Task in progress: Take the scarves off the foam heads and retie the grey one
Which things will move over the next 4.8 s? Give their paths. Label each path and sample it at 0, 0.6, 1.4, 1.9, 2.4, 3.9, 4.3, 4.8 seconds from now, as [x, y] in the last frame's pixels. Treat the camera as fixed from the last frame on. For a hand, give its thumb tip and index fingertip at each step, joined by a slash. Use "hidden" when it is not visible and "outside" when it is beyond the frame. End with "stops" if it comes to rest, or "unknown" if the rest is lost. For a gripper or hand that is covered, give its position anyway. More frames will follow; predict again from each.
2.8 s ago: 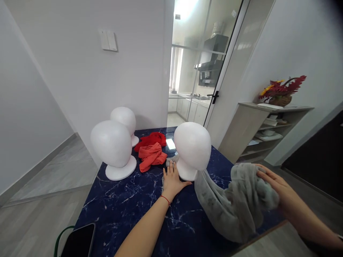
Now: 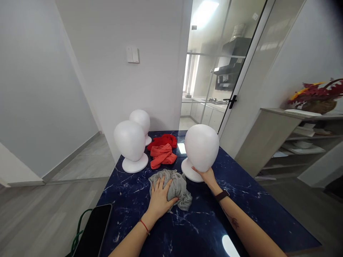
grey scarf: [173, 187] [172, 203] [172, 203] [172, 203] [172, 195] [177, 190] [176, 191] [171, 189]
white foam head: [200, 151] [181, 154] [123, 181] stops
left hand: [176, 199]/[172, 180] [149, 215]/[152, 211] [135, 219]/[119, 203] [134, 217]/[123, 202] [135, 224]/[118, 212] unknown
right hand: [193, 167]/[199, 160] [166, 182]/[169, 168] unknown

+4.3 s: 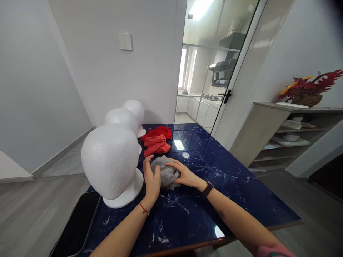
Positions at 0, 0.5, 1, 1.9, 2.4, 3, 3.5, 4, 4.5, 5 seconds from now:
left hand: [157, 166]/[155, 157] [171, 178]/[172, 168] [180, 184]/[184, 183] [188, 201]/[189, 204] [186, 210]/[184, 209] [186, 204]/[185, 205] [187, 199]/[188, 202] [189, 200]/[189, 203] [186, 200]/[189, 204] [193, 206]/[190, 209]
right hand: [174, 179]/[168, 162] [177, 165]/[174, 166] [185, 156]/[184, 159] stops

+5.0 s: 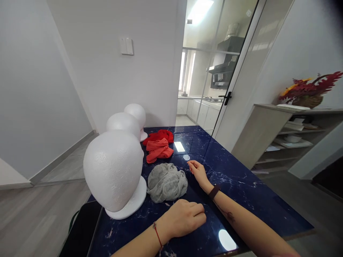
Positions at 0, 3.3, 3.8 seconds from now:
grey scarf: [167, 182] [197, 190] [159, 185]
left hand: [201, 216]/[198, 220] [159, 188]/[157, 181] [152, 194]/[151, 181]

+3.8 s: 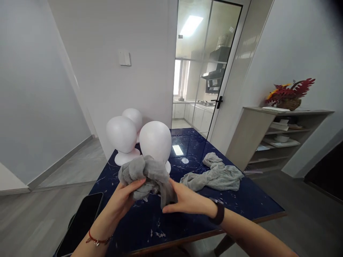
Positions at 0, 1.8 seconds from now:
grey scarf: [150, 175] [159, 166]
left hand: [143, 178]/[143, 171] [128, 167]/[133, 160]
right hand: [169, 203]/[164, 180] [198, 165]/[201, 166]

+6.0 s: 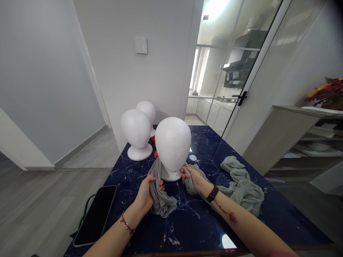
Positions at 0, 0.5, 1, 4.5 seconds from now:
grey scarf: [162, 194] [170, 198] [169, 196] [170, 195]
left hand: [157, 178]/[159, 180] [169, 178]/[173, 176] [174, 173]/[178, 172] [169, 170]/[172, 168]

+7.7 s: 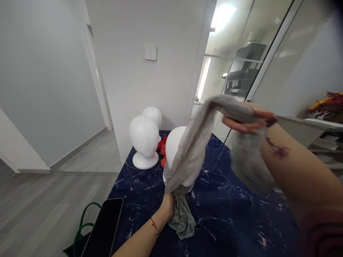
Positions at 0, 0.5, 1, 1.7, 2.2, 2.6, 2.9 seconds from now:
grey scarf: [189, 157] [181, 206] [184, 204] [187, 204] [187, 206] [179, 208] [181, 199]

